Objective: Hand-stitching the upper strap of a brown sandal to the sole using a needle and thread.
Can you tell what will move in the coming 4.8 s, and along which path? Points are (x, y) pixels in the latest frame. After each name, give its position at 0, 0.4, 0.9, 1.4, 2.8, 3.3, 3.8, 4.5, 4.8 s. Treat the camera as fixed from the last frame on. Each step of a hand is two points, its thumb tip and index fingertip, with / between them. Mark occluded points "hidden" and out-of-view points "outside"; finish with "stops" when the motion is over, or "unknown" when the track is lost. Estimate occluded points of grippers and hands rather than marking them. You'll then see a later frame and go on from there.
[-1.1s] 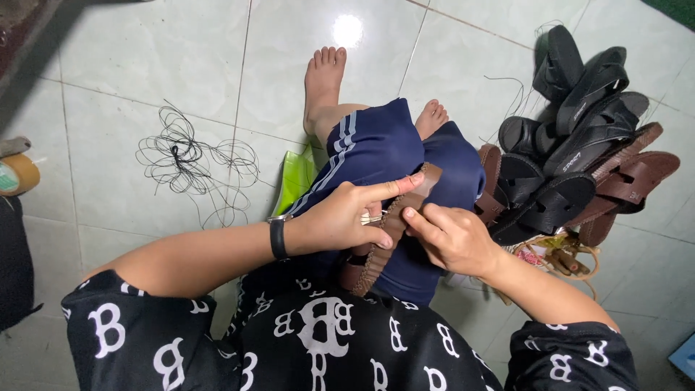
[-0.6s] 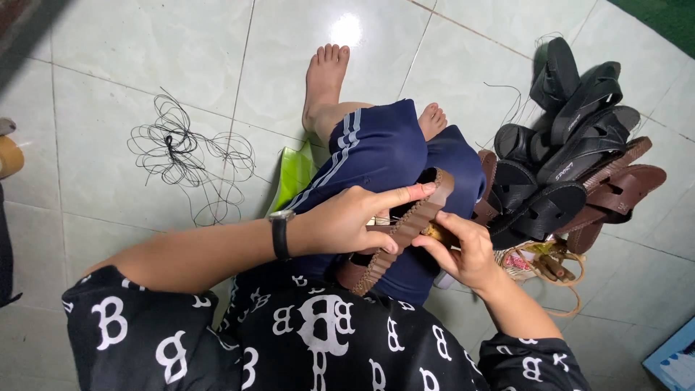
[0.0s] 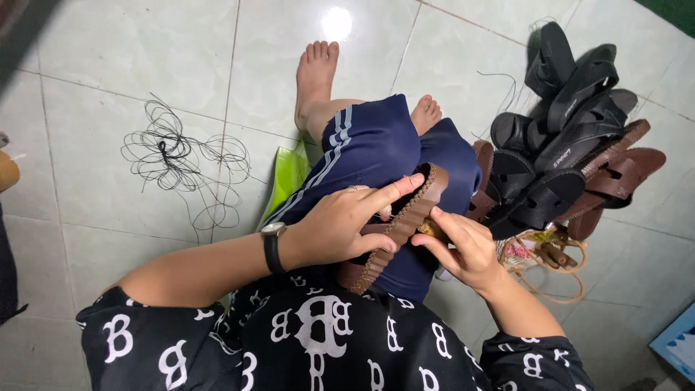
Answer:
brown sandal: (397, 230) (398, 230) (392, 227) (399, 227) (392, 224) (395, 218) (387, 215) (380, 216) (363, 205)
wooden-handled stitching awl: (428, 228) (425, 228) hidden hidden hidden hidden (494, 262) (471, 248) (467, 251)
left hand: (397, 256)/(415, 176) (391, 253)/(415, 187) (388, 251)/(413, 182) (391, 240)/(411, 187) (385, 230)/(390, 189) (405, 236)/(407, 206) (411, 245)/(416, 222) (420, 244)/(447, 220) (404, 235)/(419, 193)
right hand: (417, 236)/(432, 209) (424, 235)/(426, 209) (425, 229)/(422, 205) (415, 228)/(426, 209) (431, 237)/(419, 217) (429, 241)/(418, 215) (463, 258)/(450, 230) (463, 225)/(448, 225) (627, 307)/(611, 304)

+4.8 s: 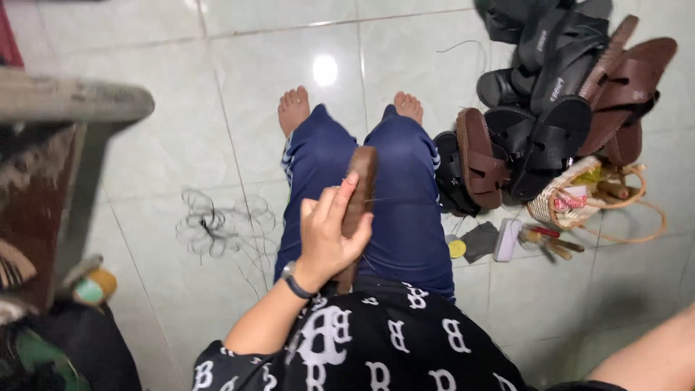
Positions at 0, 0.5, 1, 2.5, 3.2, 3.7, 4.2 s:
brown sandal: (356, 212) (360, 215) (339, 187) (416, 125) stops
wooden-handled stitching awl: (430, 210) (415, 215) (479, 234) (536, 244) (537, 240) (543, 242) (543, 242)
left hand: (370, 219)/(356, 178) (389, 225)/(352, 182) (409, 233)/(403, 206) (466, 219)/(489, 201) (480, 220)/(501, 200) (492, 238)/(525, 226) (339, 197)/(343, 170)
right hand: (646, 203)/(633, 207) (404, 208)/(398, 203) (454, 225)/(450, 211) (532, 252)/(534, 251) (534, 244)/(537, 242) (480, 285)/(484, 276) (453, 249)/(451, 231)

